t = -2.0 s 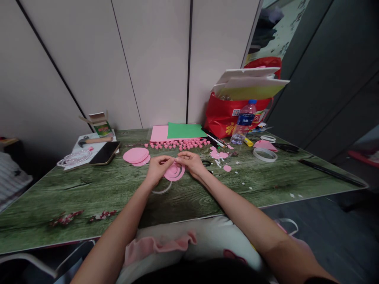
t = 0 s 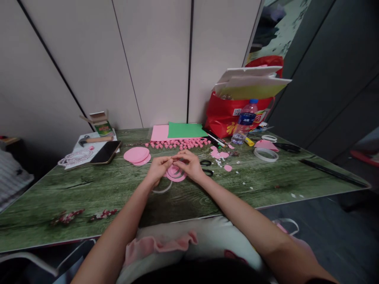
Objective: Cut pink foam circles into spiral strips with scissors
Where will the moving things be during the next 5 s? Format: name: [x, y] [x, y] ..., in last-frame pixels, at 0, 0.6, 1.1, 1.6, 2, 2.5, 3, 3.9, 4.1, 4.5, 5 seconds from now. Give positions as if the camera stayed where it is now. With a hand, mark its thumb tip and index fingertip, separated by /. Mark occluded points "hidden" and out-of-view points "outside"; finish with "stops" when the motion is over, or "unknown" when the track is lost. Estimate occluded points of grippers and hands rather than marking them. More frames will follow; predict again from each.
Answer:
left hand: [177, 161]/[178, 162] [176, 162]/[178, 161] [174, 159]/[173, 160] [176, 160]/[174, 163] [175, 159]/[175, 161] [173, 168]/[179, 163] [173, 171]/[180, 162] [174, 158]/[173, 161] [173, 158]/[173, 161] [172, 157]/[171, 160] [171, 156]/[170, 158]
right hand: [174, 163]/[172, 158] [175, 162]/[172, 160] [175, 162]/[173, 159] [175, 163]/[173, 161] [175, 161]/[173, 158] [173, 164]/[174, 158] [175, 162]/[176, 161] [179, 158]/[181, 157] stops

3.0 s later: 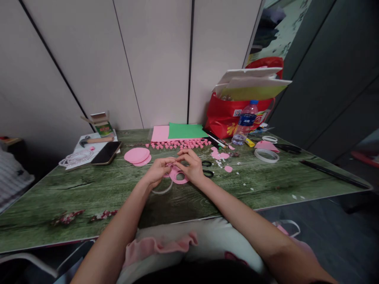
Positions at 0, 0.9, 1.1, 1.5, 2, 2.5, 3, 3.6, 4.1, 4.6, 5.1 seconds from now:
left hand: [174, 172]/[181, 163] [174, 159]/[174, 162] stops
right hand: [175, 163]/[176, 162] [180, 158]/[182, 157] stops

